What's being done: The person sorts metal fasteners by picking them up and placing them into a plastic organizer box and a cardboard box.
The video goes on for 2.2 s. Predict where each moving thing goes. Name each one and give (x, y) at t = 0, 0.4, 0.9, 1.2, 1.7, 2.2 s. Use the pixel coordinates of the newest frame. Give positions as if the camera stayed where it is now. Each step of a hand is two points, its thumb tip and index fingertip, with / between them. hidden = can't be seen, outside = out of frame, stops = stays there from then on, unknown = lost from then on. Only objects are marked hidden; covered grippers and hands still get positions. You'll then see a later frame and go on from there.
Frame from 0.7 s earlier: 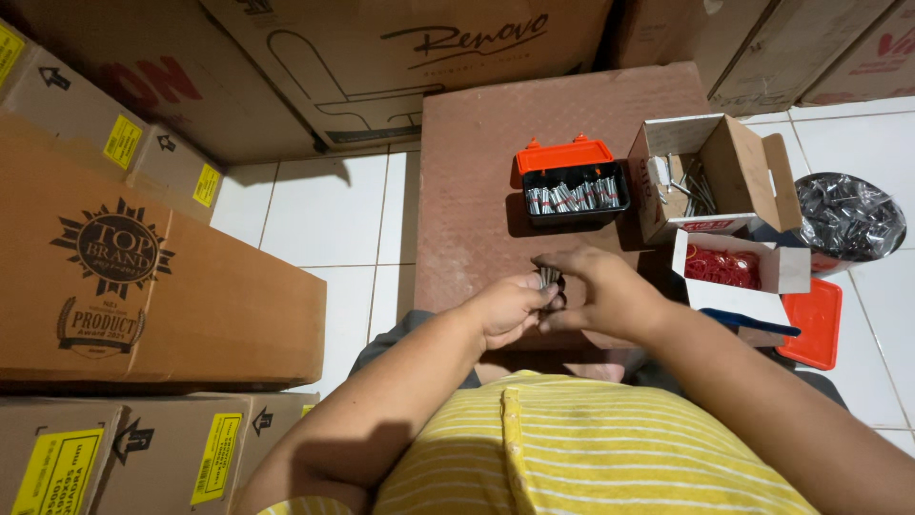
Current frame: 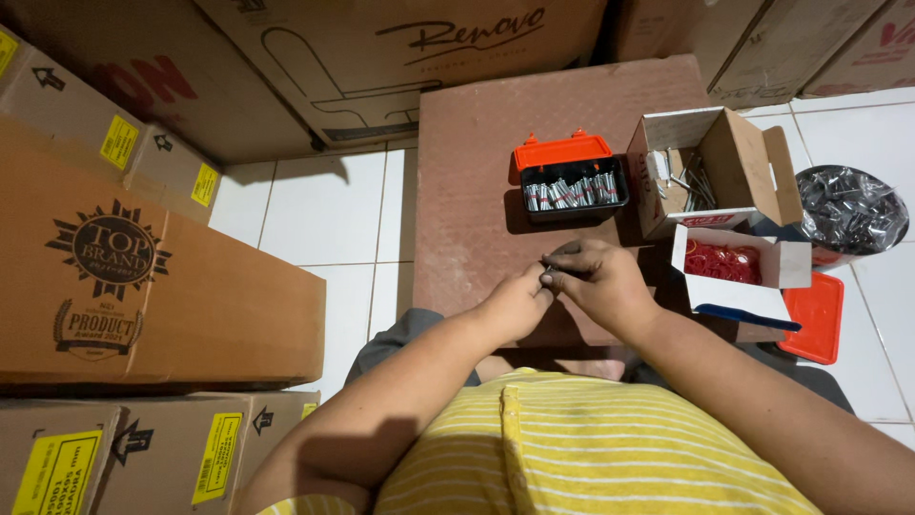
right hand: (543, 277)/(545, 261) (543, 288)/(543, 267) (549, 285)/(546, 274) (550, 283)/(548, 273) (701, 238)/(696, 234) (714, 256)/(715, 250)

